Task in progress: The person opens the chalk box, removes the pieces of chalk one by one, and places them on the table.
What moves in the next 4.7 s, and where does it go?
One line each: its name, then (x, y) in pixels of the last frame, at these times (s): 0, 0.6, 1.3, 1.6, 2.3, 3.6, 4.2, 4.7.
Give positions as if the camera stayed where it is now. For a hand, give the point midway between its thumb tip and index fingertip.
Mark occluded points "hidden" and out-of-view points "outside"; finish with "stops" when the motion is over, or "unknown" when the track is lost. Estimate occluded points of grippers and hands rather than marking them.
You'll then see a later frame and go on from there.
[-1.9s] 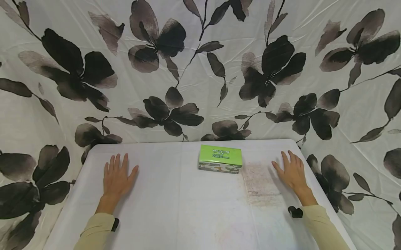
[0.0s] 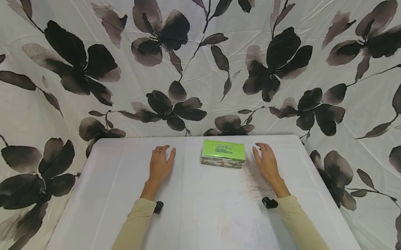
green cardboard chalk box: (223, 153) (223, 154) (218, 153) (215, 154) (211, 157) (208, 167) (207, 172) (206, 175)
left hand: (167, 148) (178, 148) (186, 148) (188, 147) (186, 150) (181, 160) (180, 165) (179, 168)
right hand: (248, 145) (237, 145) (230, 144) (227, 145) (224, 147) (221, 156) (220, 161) (220, 164)

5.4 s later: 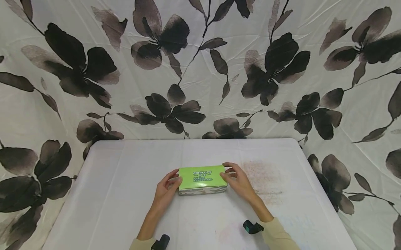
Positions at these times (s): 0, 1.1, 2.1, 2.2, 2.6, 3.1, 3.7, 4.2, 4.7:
left hand: (175, 173) (181, 179) stops
right hand: (215, 168) (199, 178) (200, 174) (200, 174) (213, 162) (217, 165) (216, 158) (215, 158) (214, 163)

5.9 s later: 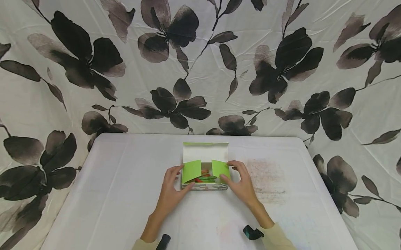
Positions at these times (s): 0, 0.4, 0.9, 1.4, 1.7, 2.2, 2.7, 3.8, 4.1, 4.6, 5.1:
left hand: (184, 173) (185, 175) (179, 174) (173, 178) (173, 181) (175, 183) (176, 184) (175, 167) (178, 166) stops
right hand: (218, 169) (215, 173) (222, 171) (229, 173) (230, 176) (225, 183) (224, 185) (220, 186) (216, 180) (206, 167) (199, 175)

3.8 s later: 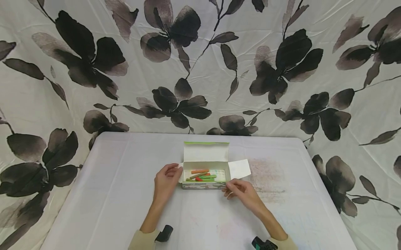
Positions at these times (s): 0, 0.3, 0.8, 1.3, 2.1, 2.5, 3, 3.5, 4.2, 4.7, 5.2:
green chalk stick: (209, 176) (209, 176) (209, 176) (209, 176) (207, 178) (216, 167) (233, 156) (248, 149) (259, 159) (259, 167) (258, 168)
right hand: (220, 185) (216, 179) (207, 167) (199, 175) (202, 176) (209, 168) (225, 154) (242, 148) (253, 157) (252, 165) (252, 164)

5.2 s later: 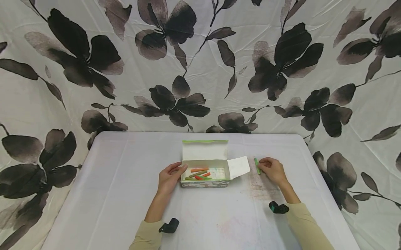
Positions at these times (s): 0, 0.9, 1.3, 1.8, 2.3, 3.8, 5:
green chalk stick: (204, 178) (204, 178) (204, 178) (204, 178) (204, 178) (205, 175) (242, 151)
right hand: (252, 162) (246, 149) (231, 150) (213, 159) (203, 169) (202, 175) (236, 149)

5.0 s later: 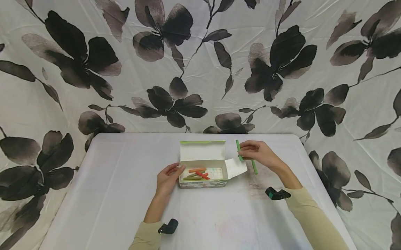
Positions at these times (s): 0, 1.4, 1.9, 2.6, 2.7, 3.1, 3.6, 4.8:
green chalk stick: (239, 151) (262, 167) stops
right hand: (233, 149) (256, 166) (254, 166) (247, 151) (244, 150) (230, 149) (211, 159) (198, 174)

